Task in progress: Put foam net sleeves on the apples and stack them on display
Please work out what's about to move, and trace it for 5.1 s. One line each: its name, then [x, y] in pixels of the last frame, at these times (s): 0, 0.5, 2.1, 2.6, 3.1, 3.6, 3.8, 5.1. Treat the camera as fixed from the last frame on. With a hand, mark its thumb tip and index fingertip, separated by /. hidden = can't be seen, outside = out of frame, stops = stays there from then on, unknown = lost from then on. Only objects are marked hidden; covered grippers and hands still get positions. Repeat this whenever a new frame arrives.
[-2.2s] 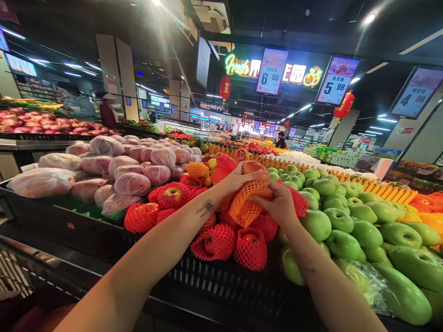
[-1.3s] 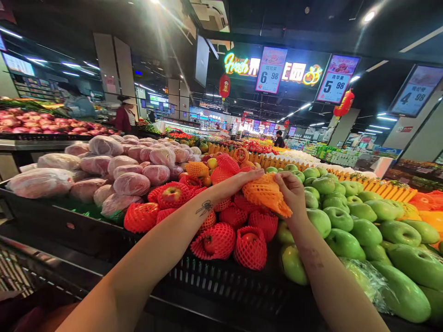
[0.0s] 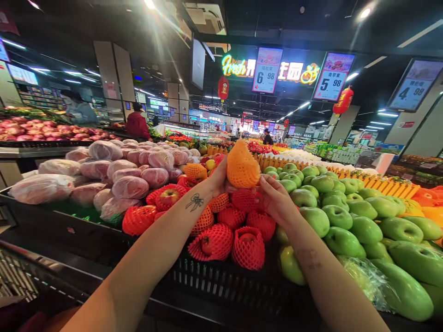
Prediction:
red-yellow apple: hidden hidden [252, 191] [255, 193] [249, 188] [257, 186] [263, 182] [212, 145]
orange foam net sleeve: [251, 180] [245, 175] [252, 192] [255, 193] [249, 187] [256, 187] [258, 183] [212, 145]
right hand: [259, 180]/[258, 178] [252, 186]/[260, 188] [248, 197]/[250, 180] [250, 192]/[258, 179] [246, 194]/[249, 180] [263, 178]/[257, 175] [272, 173]/[262, 173] [267, 177]/[272, 172]

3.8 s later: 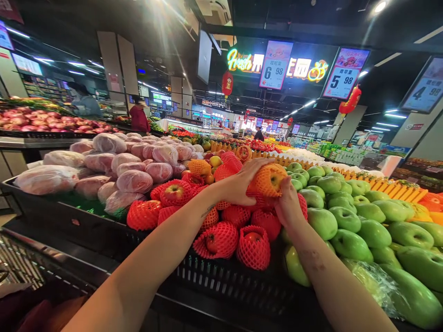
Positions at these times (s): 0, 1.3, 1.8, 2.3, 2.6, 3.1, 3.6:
red-yellow apple: [272, 181] [219, 142] [214, 154] [210, 167] [207, 175] stops
orange foam net sleeve: [267, 182] [219, 142] [214, 154] [210, 167] [207, 175] stops
red foam net sleeve: hidden [271, 185] [272, 191] [286, 171] [272, 175] [205, 140] [250, 172]
red foam net sleeve: [301, 206] [301, 206] [301, 206] [301, 206] [301, 206] [283, 199] [285, 196]
left hand: [258, 197]/[276, 164] [229, 154]/[211, 136] unknown
right hand: [282, 172]/[270, 171] [275, 176]/[279, 171] [275, 191]/[283, 188] [294, 172]/[298, 172] [282, 172]/[288, 174] [289, 183]/[295, 169] [294, 182]/[289, 176]

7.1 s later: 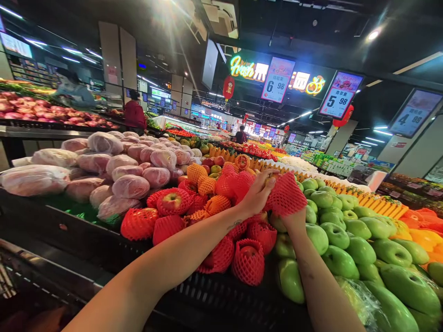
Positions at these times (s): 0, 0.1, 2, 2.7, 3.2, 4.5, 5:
red foam net sleeve: [285, 195] [286, 195] [268, 193] [275, 192] [280, 190] [280, 190] [275, 184]
red-yellow apple: [274, 186] [275, 187] [266, 192] [273, 193] [276, 191] [279, 190] [273, 185]
left hand: [275, 177]/[280, 173] [275, 178]/[282, 175] [265, 171]/[267, 180] [269, 174]/[262, 186] [274, 169]/[265, 179] [279, 202]/[289, 174] [281, 198]/[277, 166]
right hand: [274, 197]/[273, 190] [274, 195]/[274, 187] [274, 191]/[267, 186] [287, 187]/[274, 183] [299, 187]/[284, 183] [295, 182]/[278, 178] [285, 187]/[282, 184]

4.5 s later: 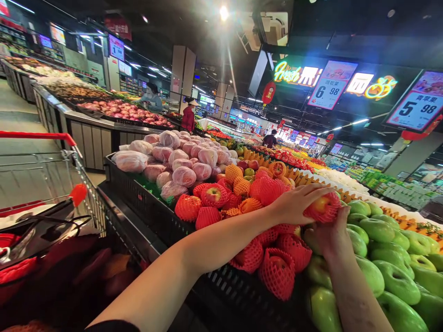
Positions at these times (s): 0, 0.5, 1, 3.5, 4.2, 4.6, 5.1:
red foam net sleeve: [270, 191] [270, 191] [270, 191] [270, 191] [270, 191] [270, 191] [278, 195]
red foam net sleeve: [323, 207] [317, 200] [321, 197] [321, 212] [256, 166] [259, 167] hidden
red-yellow apple: [321, 207] [315, 200] [315, 197] [318, 214] [253, 166] [259, 167] hidden
left hand: [320, 220]/[338, 191] [323, 216]/[322, 180] [326, 217]/[320, 178] [317, 211]/[328, 200] [255, 165]/[253, 158] unknown
right hand: [344, 202]/[321, 193] [331, 205]/[326, 201] [325, 212]/[335, 206] unknown

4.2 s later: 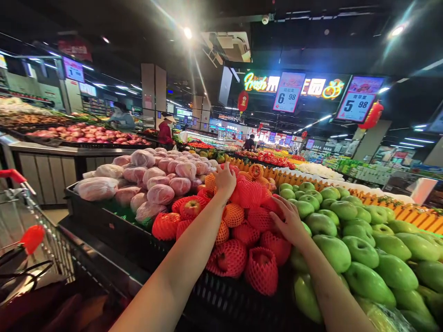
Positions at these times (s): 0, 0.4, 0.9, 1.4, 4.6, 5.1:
red foam net sleeve: [250, 194] [250, 194] [253, 195] [273, 197] hidden hidden
right hand: [270, 212]/[269, 198] [270, 212]/[271, 198] [272, 210]/[273, 195] [287, 198]/[280, 191] unknown

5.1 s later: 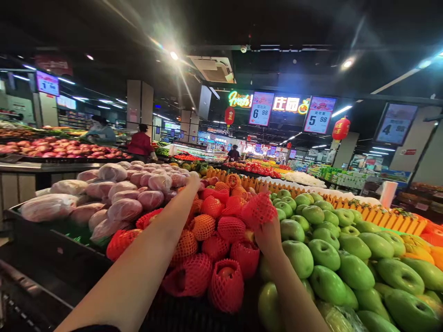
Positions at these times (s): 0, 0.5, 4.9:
red foam net sleeve: hidden [258, 214] [245, 216]
red apple: [200, 185] [233, 180] [243, 216]
left hand: [215, 172]/[211, 170] [237, 181]/[230, 178] [245, 197]/[240, 205]

